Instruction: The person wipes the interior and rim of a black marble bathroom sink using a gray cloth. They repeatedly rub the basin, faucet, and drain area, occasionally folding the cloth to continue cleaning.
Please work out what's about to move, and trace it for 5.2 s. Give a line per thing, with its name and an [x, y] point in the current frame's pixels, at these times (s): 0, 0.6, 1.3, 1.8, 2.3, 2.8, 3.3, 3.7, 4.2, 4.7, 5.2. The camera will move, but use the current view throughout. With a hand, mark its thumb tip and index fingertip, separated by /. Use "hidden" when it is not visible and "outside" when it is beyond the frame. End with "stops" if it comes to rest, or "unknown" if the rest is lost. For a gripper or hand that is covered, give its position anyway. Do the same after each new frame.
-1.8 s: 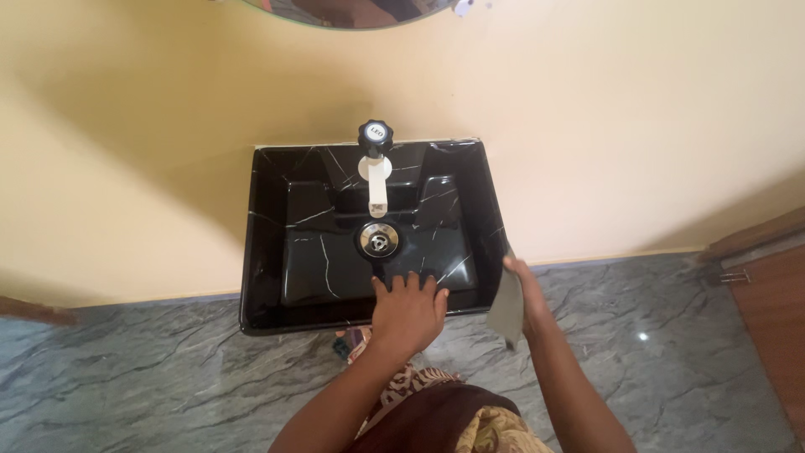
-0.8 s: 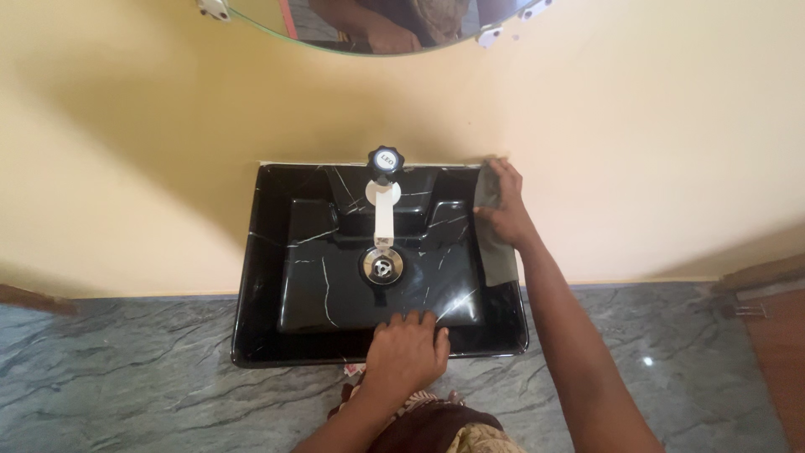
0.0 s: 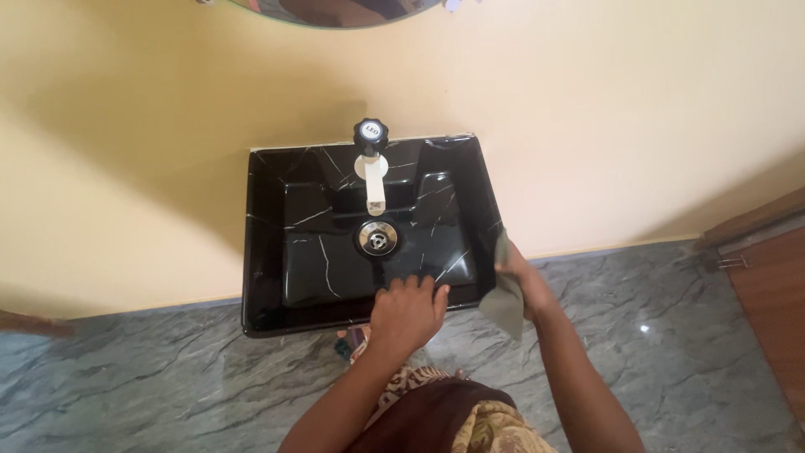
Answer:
gray cloth: [506, 292] [498, 257] [480, 196] [493, 225] [502, 285] [459, 127] [380, 148] [408, 177] [422, 170] [345, 190] [341, 182]
left hand: [444, 289]/[424, 291] [448, 290]/[429, 292] [443, 287]/[425, 288] [446, 288]/[426, 289] [445, 295]/[434, 277] [355, 257]/[341, 258] [350, 261]/[335, 262] [354, 262]/[338, 261] [359, 264]/[344, 263] stops
right hand: [501, 267]/[500, 239] [483, 264]/[474, 238] [470, 180]/[478, 135] [489, 205]/[479, 196] [510, 279]/[506, 246] [443, 146]/[444, 109] [402, 164]/[390, 133] [399, 199]/[397, 152] [404, 200]/[400, 157] [356, 212]/[334, 181] [329, 189]/[329, 174]

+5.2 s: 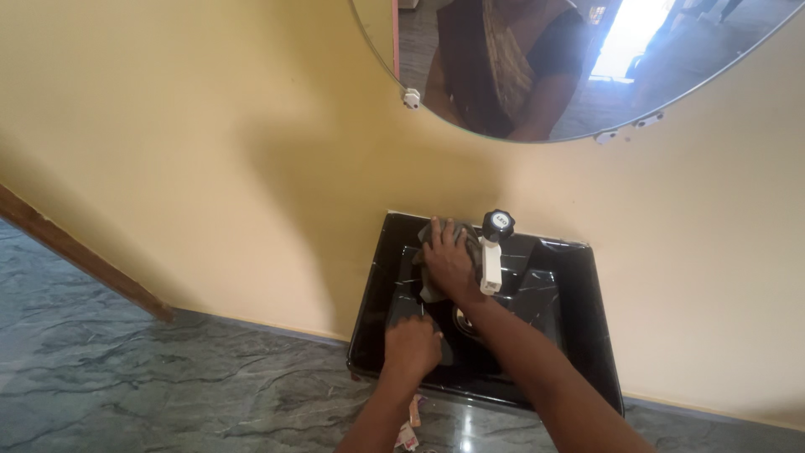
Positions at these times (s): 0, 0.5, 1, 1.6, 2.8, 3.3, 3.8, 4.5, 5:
gray cloth: [443, 252] [511, 281] [546, 326] [430, 321] [437, 349] [514, 350] [511, 322] [554, 294] [539, 317]
left hand: [440, 336]/[425, 330] [439, 337]/[425, 330] [444, 332]/[433, 332] [397, 327]/[391, 321] [407, 327]/[391, 300] [413, 329]/[396, 313] [413, 330]/[393, 317] [407, 338]/[395, 326] [403, 351]/[388, 348]
right hand: [431, 255]/[434, 242] [494, 296]/[468, 290] [549, 358]/[522, 326] [412, 351]/[403, 318] [404, 371]/[396, 352] [510, 363]/[511, 337] [505, 305]/[532, 276] [521, 309]/[542, 284] [502, 328]/[530, 301]

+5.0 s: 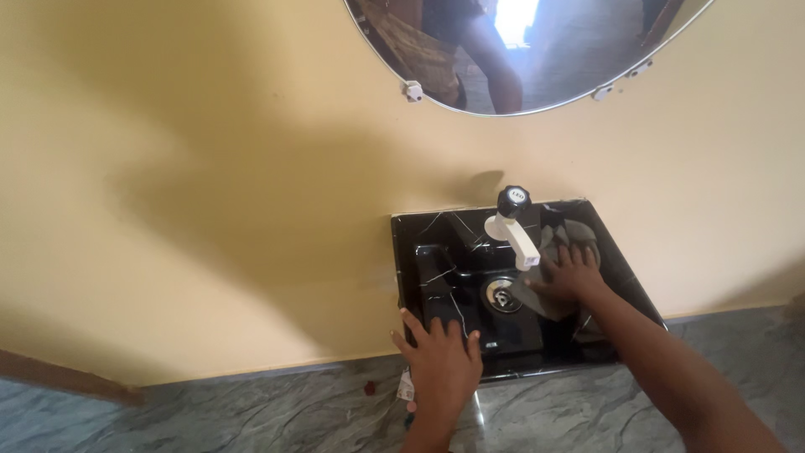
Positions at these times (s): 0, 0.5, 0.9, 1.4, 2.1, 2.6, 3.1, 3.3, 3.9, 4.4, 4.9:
gray cloth: [556, 267] [557, 321] [516, 341] [608, 330] [474, 354] [592, 333] [592, 336] [595, 335] [573, 337] [436, 297] [428, 261]
left hand: [473, 335]/[450, 337] [473, 332]/[446, 325] [472, 326]/[449, 322] [476, 318]/[451, 316] [457, 321]/[444, 306] [464, 319]/[447, 311] [455, 319]/[445, 308] [452, 324]/[438, 301] [419, 322]/[419, 306] [420, 329]/[420, 312] [416, 320]/[418, 306]
right hand: [528, 285]/[541, 254] [561, 341]/[575, 340] [509, 386]/[485, 340] [615, 369]/[583, 327] [473, 399]/[451, 360] [573, 332]/[573, 326] [581, 313]/[597, 332] [584, 316]/[596, 331] [547, 325]/[571, 342] [427, 342]/[419, 315] [410, 267]/[411, 241]

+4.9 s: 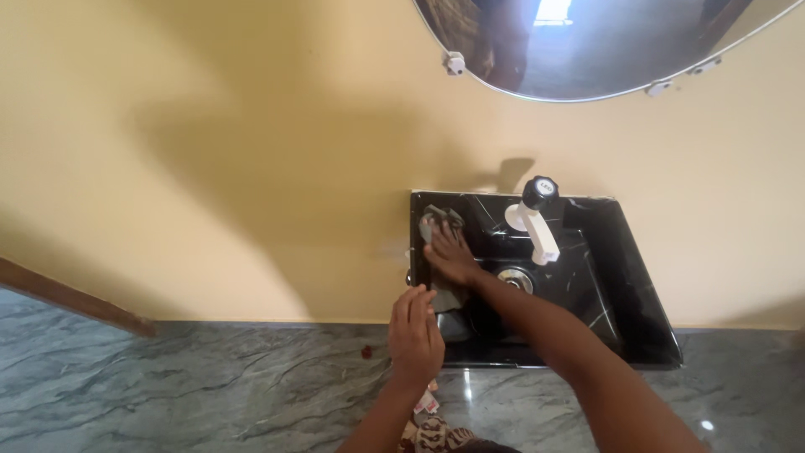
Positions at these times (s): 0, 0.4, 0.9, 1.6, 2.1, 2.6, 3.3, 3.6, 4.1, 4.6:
gray cloth: [444, 249] [454, 312] [602, 337] [545, 346] [480, 344] [578, 342] [496, 359] [504, 363] [536, 369] [513, 361]
left hand: [428, 309]/[431, 295] [433, 309]/[426, 289] [435, 316]/[440, 300] [420, 326]/[442, 312] [427, 327]/[448, 316] [423, 332]/[447, 319] [476, 350]/[466, 336] [466, 343]/[466, 339] [483, 363]/[489, 362] [514, 315]/[517, 302]
right hand: [426, 253]/[429, 226] [439, 339]/[436, 319] [601, 338]/[592, 332] [544, 379]/[548, 349] [469, 404]/[473, 352] [585, 381]/[578, 347] [514, 332]/[517, 300] [540, 348]/[535, 320] [576, 341]/[575, 334] [546, 379]/[543, 366]

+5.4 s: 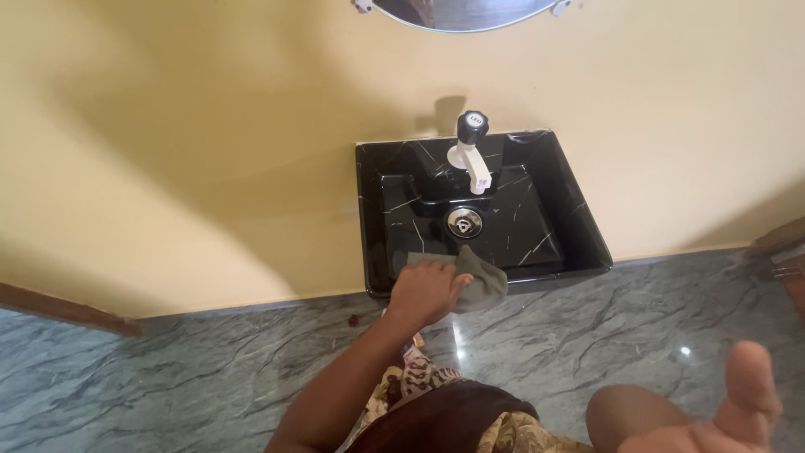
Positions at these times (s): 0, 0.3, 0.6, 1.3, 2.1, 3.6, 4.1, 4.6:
gray cloth: [465, 279] [461, 278] [451, 282] [446, 272] [427, 279] [383, 275] [379, 233] [383, 195]
left hand: [469, 277]/[446, 280] [458, 272]/[434, 268] [442, 277]/[407, 286] [422, 267]/[411, 260] [466, 297]/[464, 280] [435, 285]/[396, 277] [388, 232]/[372, 206] [370, 169]/[370, 163]
right hand: [608, 425]/[596, 412] [610, 435]/[570, 401] [547, 264]/[526, 266] [473, 267]/[484, 220] [484, 245]/[497, 232] [476, 239]/[485, 235] [476, 243]/[486, 239] [482, 238]/[490, 239]

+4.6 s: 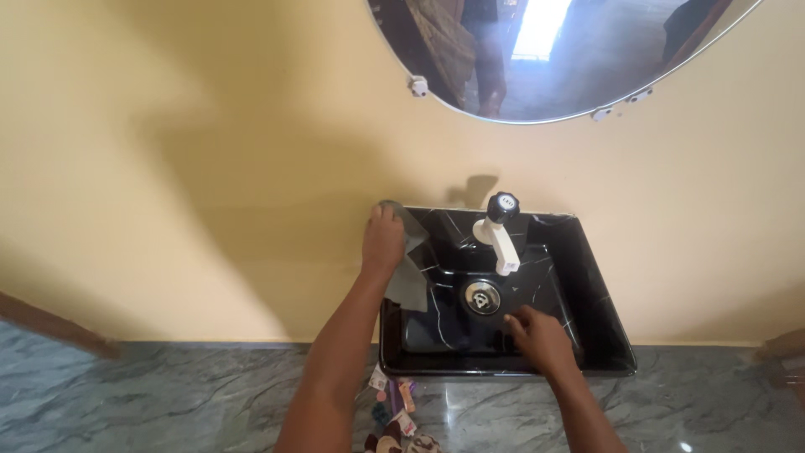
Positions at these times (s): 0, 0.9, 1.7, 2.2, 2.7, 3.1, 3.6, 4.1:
gray cloth: [405, 258] [403, 329] [398, 254] [397, 270] [398, 317] [400, 334] [506, 374] [440, 355]
left hand: [396, 231]/[395, 225] [405, 346]/[395, 298] [389, 236]/[392, 209] [396, 269]/[386, 222] [406, 289]/[393, 265] [419, 337]/[409, 310] [480, 377]/[480, 365] [420, 377]/[418, 357]
right hand: [506, 316]/[513, 317] [494, 331]/[508, 325] [499, 327]/[509, 322] [498, 332]/[507, 328] [464, 332]/[469, 314] [444, 381]/[433, 379] [549, 399]/[551, 376] [424, 390]/[429, 357]

